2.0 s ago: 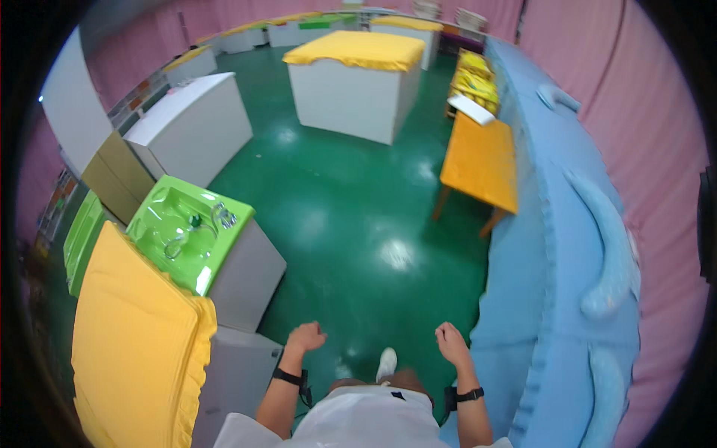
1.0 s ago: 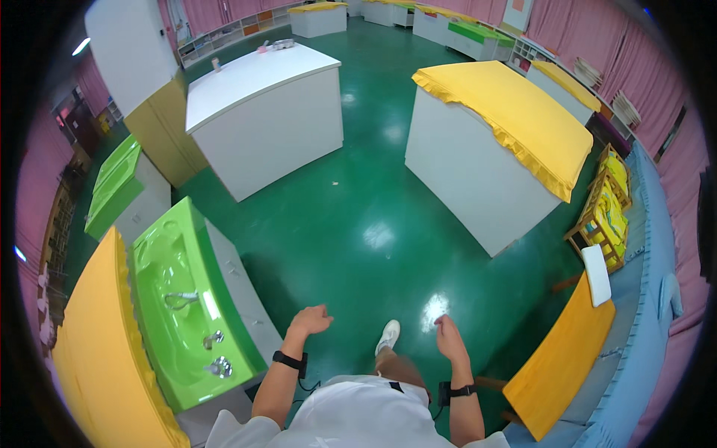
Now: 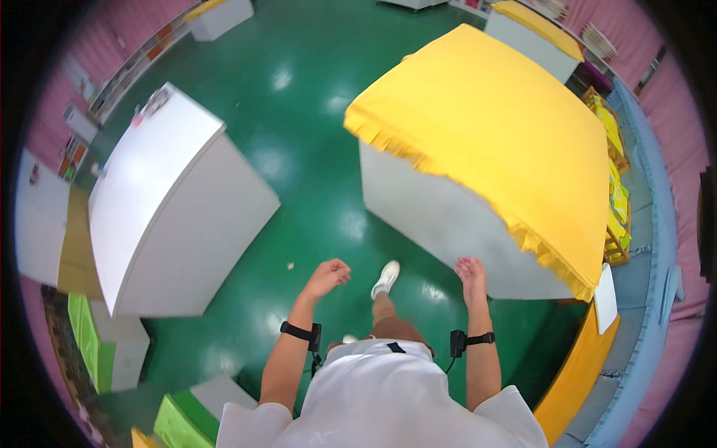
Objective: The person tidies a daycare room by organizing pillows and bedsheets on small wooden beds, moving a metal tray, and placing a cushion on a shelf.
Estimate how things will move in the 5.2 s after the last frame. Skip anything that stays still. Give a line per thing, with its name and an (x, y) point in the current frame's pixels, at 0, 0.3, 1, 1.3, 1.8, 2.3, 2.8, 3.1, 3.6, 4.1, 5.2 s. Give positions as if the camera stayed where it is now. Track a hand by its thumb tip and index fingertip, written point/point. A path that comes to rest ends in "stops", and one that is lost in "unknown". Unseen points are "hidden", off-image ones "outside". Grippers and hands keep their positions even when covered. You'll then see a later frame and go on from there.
yellow ruffled table cover: (493, 140) (493, 140) (509, 120) (510, 113) (500, 101) (468, 88) (235, 45) stops
left hand: (348, 267)/(348, 269) (404, 193)/(404, 197) (409, 177)/(405, 174) (416, 173)/(411, 172) (422, 192)/(415, 198) (366, 165)/(366, 170) (279, 114)/(280, 119) (267, 94)/(269, 98) (237, 73)/(238, 75) (203, 66)/(204, 68) (146, 83)/(146, 85)
right hand: (474, 256)/(467, 255) (510, 220)/(499, 219) (511, 238)/(517, 234) (509, 234)/(512, 229) (499, 242)/(493, 241) (490, 231)/(485, 225) (313, 122)/(316, 126) (307, 90)/(309, 92) (277, 51)/(280, 52) (243, 45)/(245, 45) (171, 63)/(172, 63)

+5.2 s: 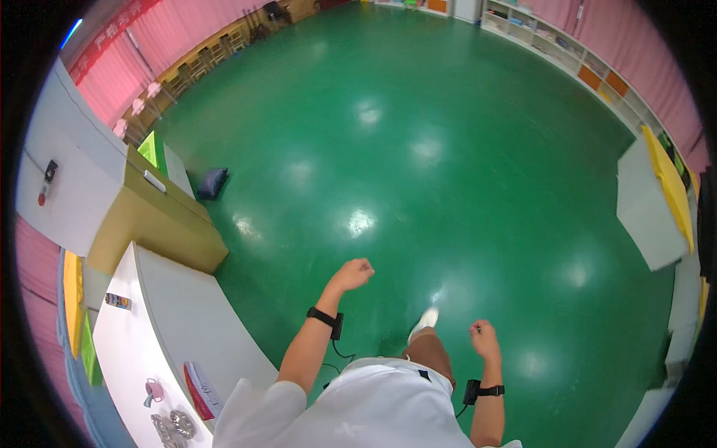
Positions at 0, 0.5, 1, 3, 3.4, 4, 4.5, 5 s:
navy blue cushion: (212, 183) (212, 183) (212, 183) (213, 177) (211, 175) (194, 153) (182, 130) (197, 135)
left hand: (371, 267)/(368, 268) (355, 167)/(354, 172) (296, 135)/(296, 140) (215, 183)/(213, 194) (215, 178)/(221, 188) (197, 170)/(204, 172) (186, 122)/(178, 132) (194, 138)/(187, 147)
right hand: (471, 325)/(473, 325) (442, 148)/(445, 150) (360, 96)/(362, 97) (218, 166)/(224, 166) (212, 165)/(215, 166) (191, 136)/(190, 137) (184, 130)/(184, 128) (189, 140)/(185, 140)

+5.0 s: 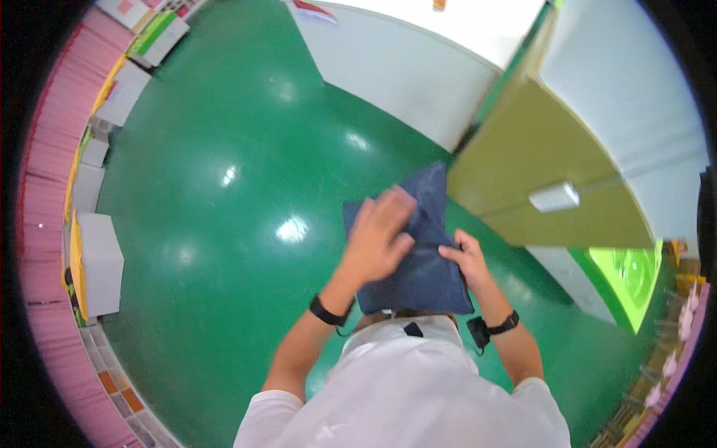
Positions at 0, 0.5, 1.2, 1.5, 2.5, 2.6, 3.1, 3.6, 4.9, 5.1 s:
navy blue cushion: (412, 252) (287, 69) (225, 22) (213, 6) outside outside outside outside outside outside
left hand: (402, 233)/(400, 199) (262, 114)/(258, 111) (215, 50)/(216, 55) (206, 30)/(208, 33) (192, 2)/(193, 5) outside/(191, 1) outside outside outside outside
right hand: (443, 245)/(463, 246) (332, 82)/(348, 74) (249, 16)/(254, 10) outside outside outside outside outside outside outside

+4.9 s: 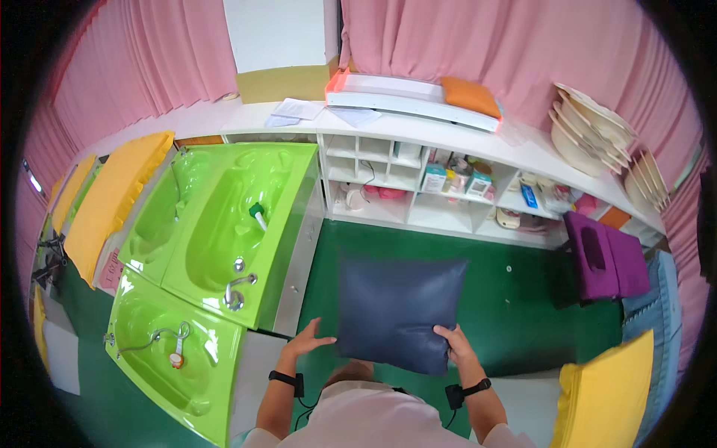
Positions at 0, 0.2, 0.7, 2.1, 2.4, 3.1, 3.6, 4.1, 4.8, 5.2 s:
navy blue cushion: (398, 311) (399, 223) (400, 122) (366, 78) (366, 78) (366, 78) hidden hidden hidden hidden
left hand: (335, 341)/(319, 317) (346, 246)/(338, 243) (372, 129)/(357, 122) (347, 96)/(339, 89) (343, 153)/(334, 152) (394, 332)/(393, 341) (343, 439)/(346, 443) outside unknown
right hand: (434, 331)/(435, 320) (436, 235)/(436, 231) (429, 129)/(428, 135) (380, 94)/(379, 92) (367, 132)/(367, 132) (340, 285)/(337, 283) (261, 428)/(257, 426) outside unknown

